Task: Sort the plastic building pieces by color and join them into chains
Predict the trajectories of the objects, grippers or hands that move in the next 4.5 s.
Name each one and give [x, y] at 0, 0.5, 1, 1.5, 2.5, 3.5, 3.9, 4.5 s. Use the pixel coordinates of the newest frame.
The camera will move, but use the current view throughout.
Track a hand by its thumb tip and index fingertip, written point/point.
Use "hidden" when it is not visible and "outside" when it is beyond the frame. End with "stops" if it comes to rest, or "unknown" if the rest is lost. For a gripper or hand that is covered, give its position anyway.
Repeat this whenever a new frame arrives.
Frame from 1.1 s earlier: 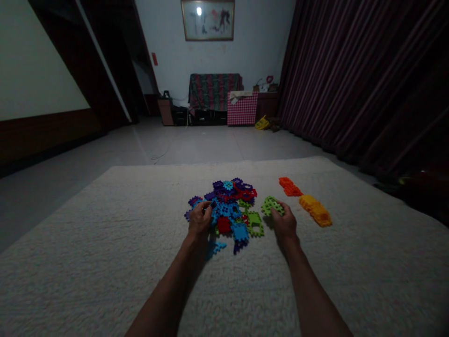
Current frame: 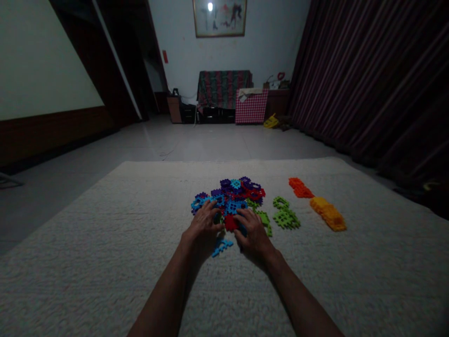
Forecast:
small green building piece: [221, 222] [223, 222] [227, 209] [244, 209] [278, 206] [281, 208] hidden hidden
green square piece with hole: [265, 223] [265, 223] [265, 223] [265, 223] [265, 223] [265, 223] [265, 223] [256, 218]
left hand: [220, 225]/[222, 213] [220, 225]/[224, 214] [229, 211]/[222, 217] [234, 213]/[235, 213] [240, 225]/[241, 215] [230, 225]/[242, 215] [230, 225]/[241, 215] [228, 221]/[236, 212]
right hand: [237, 230]/[232, 218] [237, 229]/[233, 218] [237, 222]/[235, 211] [250, 213]/[246, 209] [276, 209]/[272, 203] [257, 213]/[254, 213] [286, 206]/[284, 203] [251, 219]/[250, 207]

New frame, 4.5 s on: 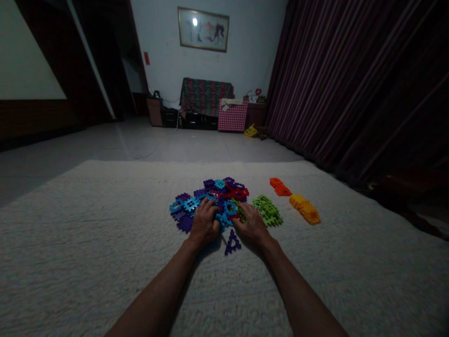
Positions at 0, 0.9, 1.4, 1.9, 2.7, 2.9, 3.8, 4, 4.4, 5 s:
green square piece with hole: [241, 215] [238, 216] [239, 212] [244, 208] [276, 222] [276, 222] hidden hidden hidden hidden
green open-frame piece: hidden hidden hidden hidden [233, 205] [233, 202] [234, 206] [247, 206] [262, 200] [263, 202]
left hand: [212, 222]/[220, 212] [222, 217]/[222, 219] [221, 217]/[223, 217] [221, 218]/[223, 217] [216, 213]/[218, 214] stops
right hand: [236, 218]/[235, 206] [233, 223]/[229, 209] [234, 219]/[234, 208] [240, 212]/[240, 202] [235, 209]/[230, 205] [233, 205]/[232, 200] [239, 207]/[235, 203] [248, 204]/[244, 201] [266, 201]/[261, 195] unknown

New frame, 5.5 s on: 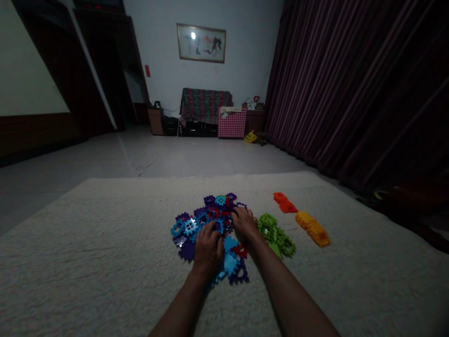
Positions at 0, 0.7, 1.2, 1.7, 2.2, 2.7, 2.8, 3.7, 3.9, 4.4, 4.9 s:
green square building piece: hidden [222, 198] [222, 198] [218, 196] [213, 194] [242, 204] [253, 219] [262, 213] stops
pile of blue, purple and red pieces: [211, 226] [215, 229] [221, 232] [233, 230] [233, 230] [233, 230] [233, 230] [220, 232] [217, 233] [211, 239] [206, 235]
left hand: [218, 238]/[221, 237] [215, 239]/[218, 231] [219, 206]/[222, 204] [228, 200]/[225, 198] [218, 185]/[216, 187] [241, 192]/[238, 197] [239, 197]/[238, 201] unknown
right hand: [233, 214]/[232, 209] [226, 229]/[225, 220] [236, 236]/[229, 232] [236, 238]/[229, 237] [233, 238]/[228, 239] [236, 236]/[230, 237] [237, 236]/[231, 236] [231, 242]/[226, 240] [238, 234]/[233, 226] [239, 231]/[234, 224] [247, 228]/[242, 220]

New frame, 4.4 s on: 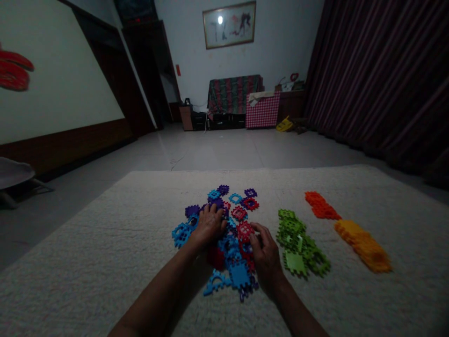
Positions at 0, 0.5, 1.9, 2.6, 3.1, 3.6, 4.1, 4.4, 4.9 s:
green square building piece: [286, 216] [286, 216] [286, 216] [284, 213] [288, 212] [288, 207] [287, 204] [287, 198] [290, 199]
pile of blue, purple and red pieces: [219, 238] [212, 233] stops
left hand: [226, 221]/[225, 213] [257, 256]/[257, 239] [280, 221]/[285, 219] [271, 210]/[275, 203] [266, 210]/[271, 203] stops
right hand: [252, 233]/[249, 225] [262, 231]/[259, 221] [291, 218]/[285, 210] [290, 216]/[285, 213] [297, 215]/[291, 213] unknown

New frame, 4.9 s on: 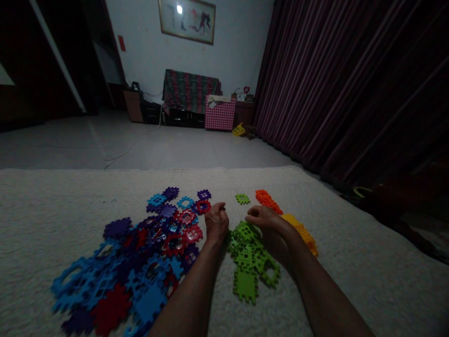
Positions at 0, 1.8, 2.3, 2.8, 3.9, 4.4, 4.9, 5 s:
green square window piece: hidden [233, 218] [233, 216] [233, 215] [236, 213] [249, 207] [250, 215] [249, 215]
left hand: [220, 212]/[226, 204] [233, 217]/[237, 211] [232, 215]/[236, 210] [232, 215]/[235, 209] [231, 211]/[232, 206] stops
right hand: [249, 218]/[248, 216] [252, 202]/[250, 202] [257, 226]/[250, 213] [250, 218]/[251, 211] [242, 208]/[239, 207] [253, 205]/[249, 202] [255, 226]/[249, 224] [253, 224]/[247, 217]

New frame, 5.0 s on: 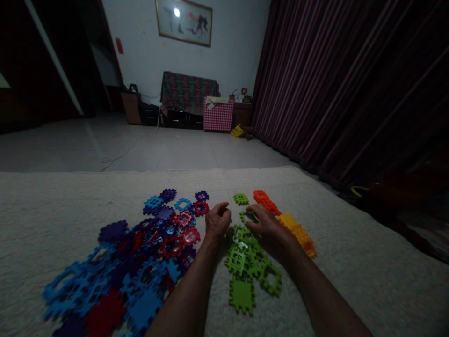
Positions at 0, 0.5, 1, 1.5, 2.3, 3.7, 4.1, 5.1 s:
green square window piece: [247, 216] [245, 213] [239, 196] stops
green round-hole piece: hidden hidden hidden [241, 232] [242, 229] [247, 205] [241, 195] [241, 196]
right hand: [251, 225]/[245, 219] [243, 216]/[246, 207] [238, 199]/[238, 194] [245, 222]/[243, 223] [249, 220]/[246, 221] [243, 209]/[245, 201] [239, 201]/[239, 194] [244, 221]/[241, 221]

